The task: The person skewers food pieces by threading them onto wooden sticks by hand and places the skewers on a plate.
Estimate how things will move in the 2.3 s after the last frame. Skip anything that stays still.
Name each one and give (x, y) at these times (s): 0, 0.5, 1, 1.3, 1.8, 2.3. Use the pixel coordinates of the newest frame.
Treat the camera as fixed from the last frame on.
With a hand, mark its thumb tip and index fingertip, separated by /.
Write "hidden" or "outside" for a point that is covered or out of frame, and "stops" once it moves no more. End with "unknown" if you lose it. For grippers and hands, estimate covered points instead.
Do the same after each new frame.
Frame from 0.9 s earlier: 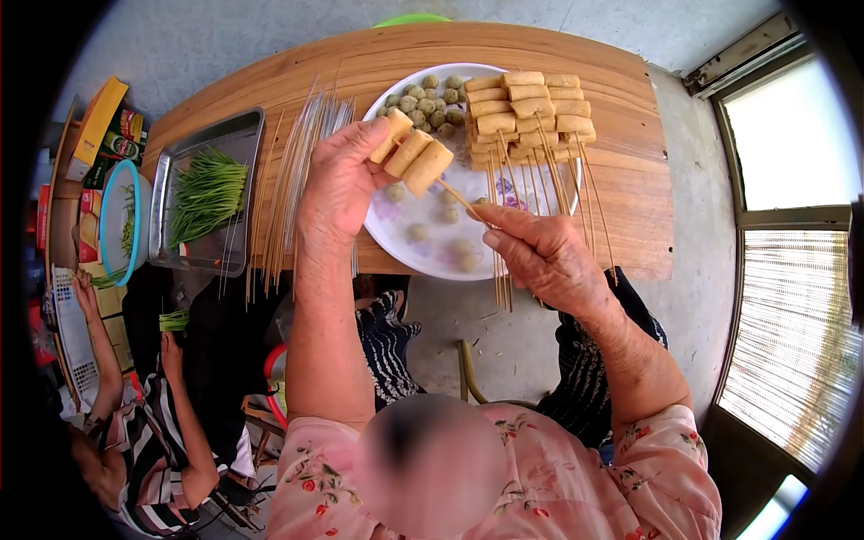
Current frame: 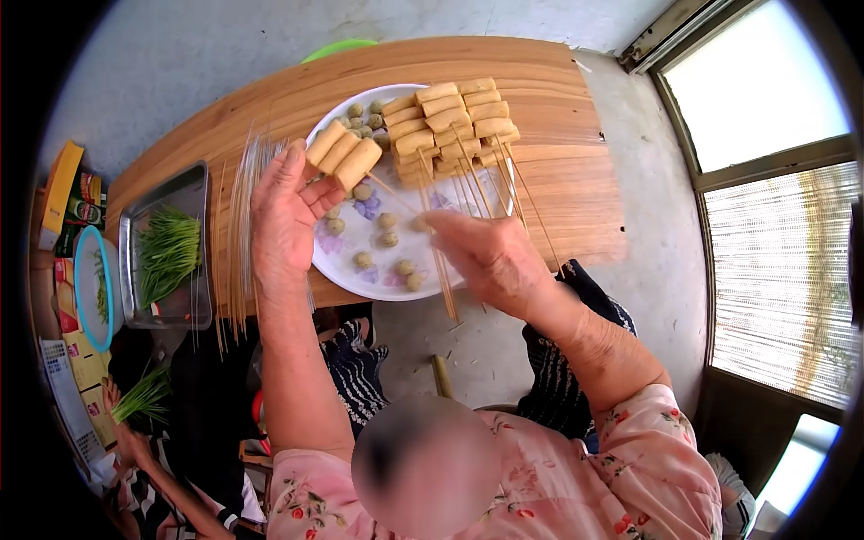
wooden skewer with three yellow rolls: (343, 153) (483, 91) stops
left hand: (297, 151)/(314, 145) (307, 158)/(320, 152) (296, 182)/(298, 178) (296, 222)/(281, 219) (329, 259)/(328, 252) (362, 275)/(360, 262)
right hand: (441, 242)/(434, 216) (517, 164)/(514, 159) (520, 172)/(522, 171) (536, 167)/(534, 167) (558, 167)/(552, 161) (593, 169)/(584, 158)

